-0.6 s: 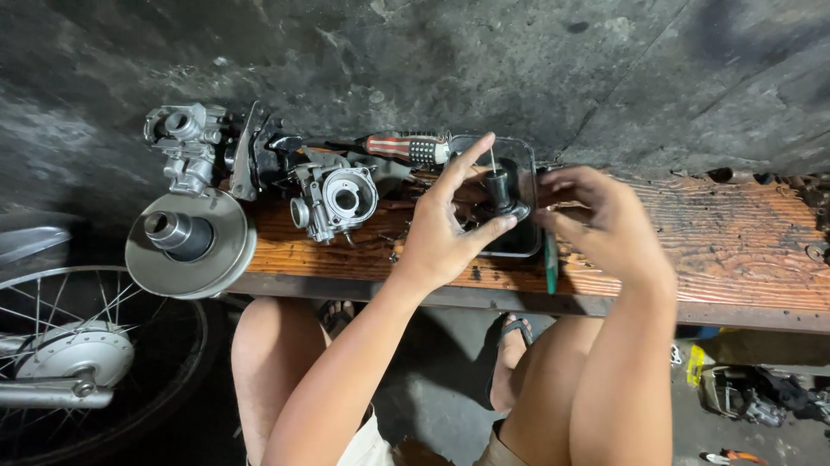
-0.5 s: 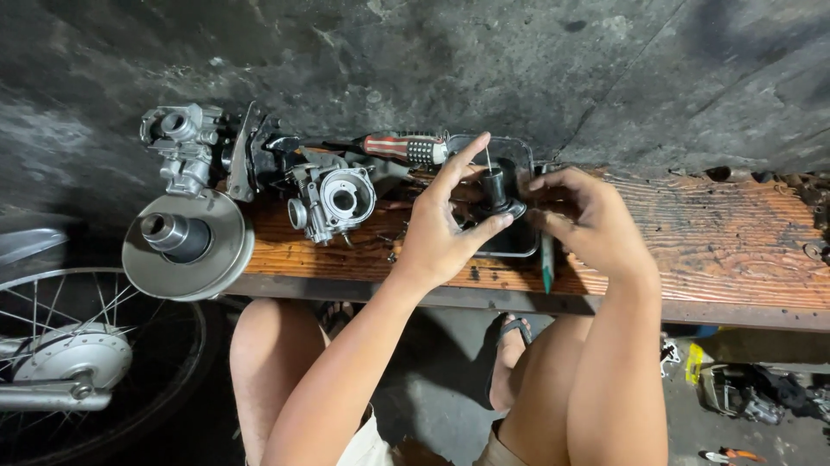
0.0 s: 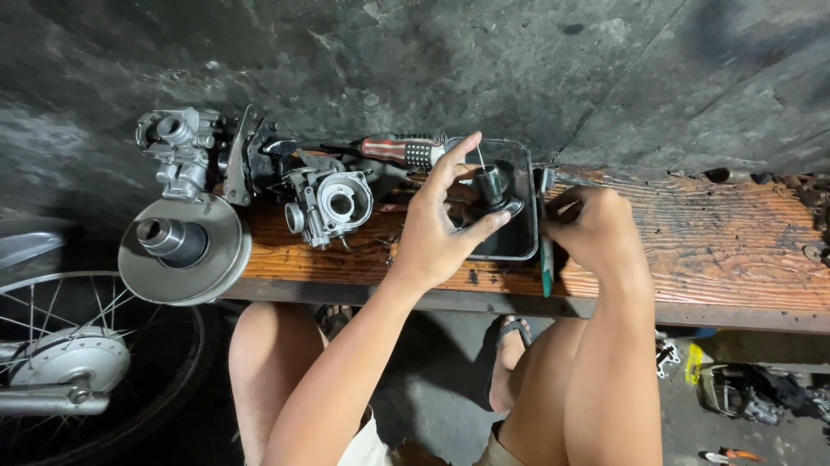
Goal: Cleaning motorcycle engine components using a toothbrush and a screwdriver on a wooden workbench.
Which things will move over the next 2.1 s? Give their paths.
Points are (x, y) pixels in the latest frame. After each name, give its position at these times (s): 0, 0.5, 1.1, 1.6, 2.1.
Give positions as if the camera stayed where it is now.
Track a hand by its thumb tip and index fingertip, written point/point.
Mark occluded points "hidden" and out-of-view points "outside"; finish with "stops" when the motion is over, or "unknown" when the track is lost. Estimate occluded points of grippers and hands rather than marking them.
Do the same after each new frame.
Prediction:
black carburetor slide with needle: (492, 190) (481, 183) (495, 181) (470, 173) (318, 150)
green and white toothbrush: (546, 250) hidden hidden hidden (498, 230)
left hand: (503, 213)/(471, 128) (494, 207)/(457, 125) (498, 230)/(494, 146) (472, 212)/(464, 159) (341, 175)/(301, 138)
right hand: (543, 223)/(549, 210) (524, 218)/(523, 201) (500, 195)/(511, 173) (470, 172)/(495, 150) (387, 186)/(380, 180)

